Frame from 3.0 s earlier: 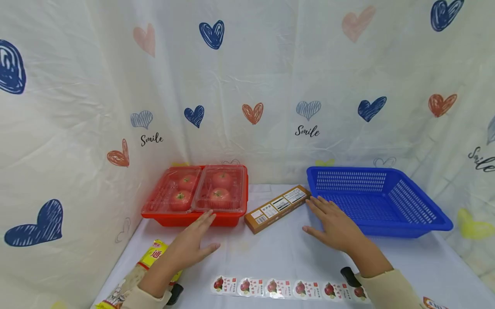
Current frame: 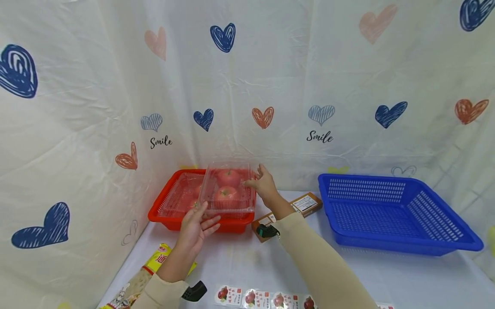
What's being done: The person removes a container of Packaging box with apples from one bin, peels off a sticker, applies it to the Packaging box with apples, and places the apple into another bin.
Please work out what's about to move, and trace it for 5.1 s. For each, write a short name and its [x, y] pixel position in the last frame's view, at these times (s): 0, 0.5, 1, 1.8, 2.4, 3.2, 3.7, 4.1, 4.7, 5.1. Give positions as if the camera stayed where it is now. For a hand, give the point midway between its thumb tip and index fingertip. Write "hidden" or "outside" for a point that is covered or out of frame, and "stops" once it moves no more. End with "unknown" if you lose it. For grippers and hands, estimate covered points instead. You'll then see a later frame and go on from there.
clear plastic box with two apples: [227, 188] [231, 188] [233, 189] [234, 199] [243, 203] [258, 211] [266, 221] [276, 235] [290, 251] [291, 256]
left hand: [210, 203] [214, 206] [213, 207] [205, 204] [210, 199] [224, 198] [233, 204] [240, 215] [254, 227] [256, 231]
right hand: [258, 172] [262, 173] [270, 167] [278, 175] [288, 185] [306, 199] [319, 217] [330, 234] [347, 253] [347, 263]

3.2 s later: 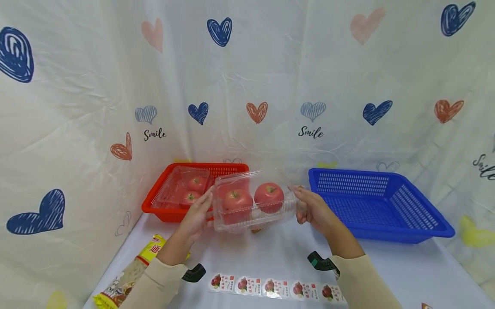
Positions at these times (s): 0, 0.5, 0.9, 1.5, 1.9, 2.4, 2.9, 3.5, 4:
clear plastic box with two apples: [253, 201] [260, 211] [269, 223] [283, 239] [285, 244] [285, 247] stops
left hand: [219, 190] [227, 195] [234, 206] [247, 218] [249, 222] [252, 225] stops
right hand: [298, 191] [310, 208] [320, 224] [335, 241] [334, 250] [332, 253] [330, 251] [330, 255] [331, 255]

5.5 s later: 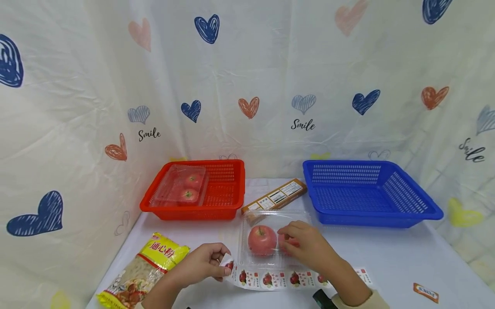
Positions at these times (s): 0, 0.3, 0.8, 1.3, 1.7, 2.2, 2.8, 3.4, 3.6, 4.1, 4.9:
strip of fruit stickers: [290, 279] [289, 283] [283, 285] [283, 285] [282, 285] [282, 286] [282, 286] [281, 286] [282, 286] [279, 286] [280, 301]
white fruit sticker label: [228, 266] [243, 260] [255, 258] [256, 255] [254, 259] [254, 259] [252, 257] [255, 261] [258, 260] [266, 256] [280, 238]
left hand: [238, 268] [253, 261] [265, 259] [262, 253] [260, 255] [261, 255] [257, 258] [240, 259] [234, 266] [221, 277] [224, 294]
right hand: [286, 240] [273, 249] [263, 260] [263, 258] [260, 261] [261, 264] [264, 264] [267, 267] [268, 265] [277, 252] [290, 230]

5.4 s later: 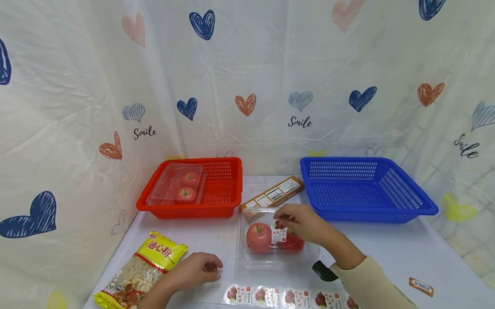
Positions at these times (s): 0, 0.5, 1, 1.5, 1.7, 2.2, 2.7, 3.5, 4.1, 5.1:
left hand: [228, 275] [244, 246] stops
right hand: [284, 222] [282, 221] [280, 221] [279, 224] [280, 224] [280, 227] [275, 230] [280, 241] [289, 229] [294, 217]

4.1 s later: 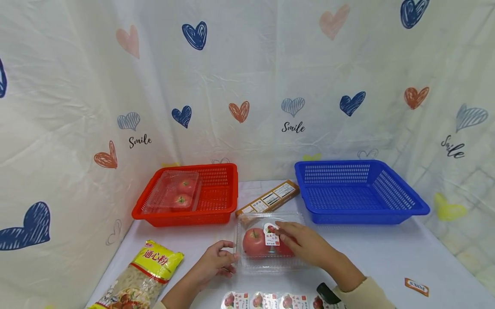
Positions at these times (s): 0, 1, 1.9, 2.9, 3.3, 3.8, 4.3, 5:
clear plastic box with two apples: [271, 242] [271, 242] [272, 241] [271, 247] [271, 245] [269, 245] [270, 240] [285, 215]
white fruit sticker label: [271, 234] [272, 234] [272, 234] [269, 239] [270, 234] [268, 232] [269, 230] [284, 204]
left hand: [244, 250] [242, 257] [242, 221] [244, 230] [245, 245] [248, 257] [256, 264] [276, 260]
right hand: [285, 232] [290, 221] [312, 232] [322, 262] [316, 240] [302, 244] [300, 240] [320, 207]

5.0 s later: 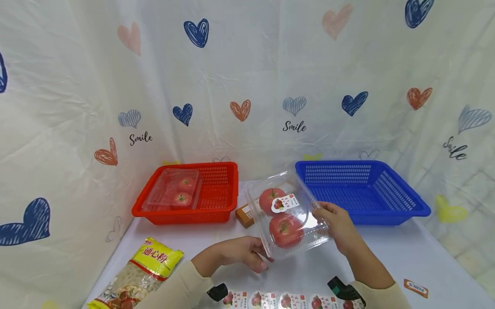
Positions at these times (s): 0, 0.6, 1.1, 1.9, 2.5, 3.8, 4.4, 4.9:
clear plastic box with two apples: [285, 215] [331, 188] [349, 186] [373, 182] [372, 188] stops
white fruit sticker label: [285, 203] [331, 177] [349, 174] [372, 171] [370, 178] stops
left hand: [275, 260] [304, 209] [314, 203] [315, 206] [315, 205] [295, 201] [239, 181] [186, 170]
right hand: [320, 207] [372, 181] unknown

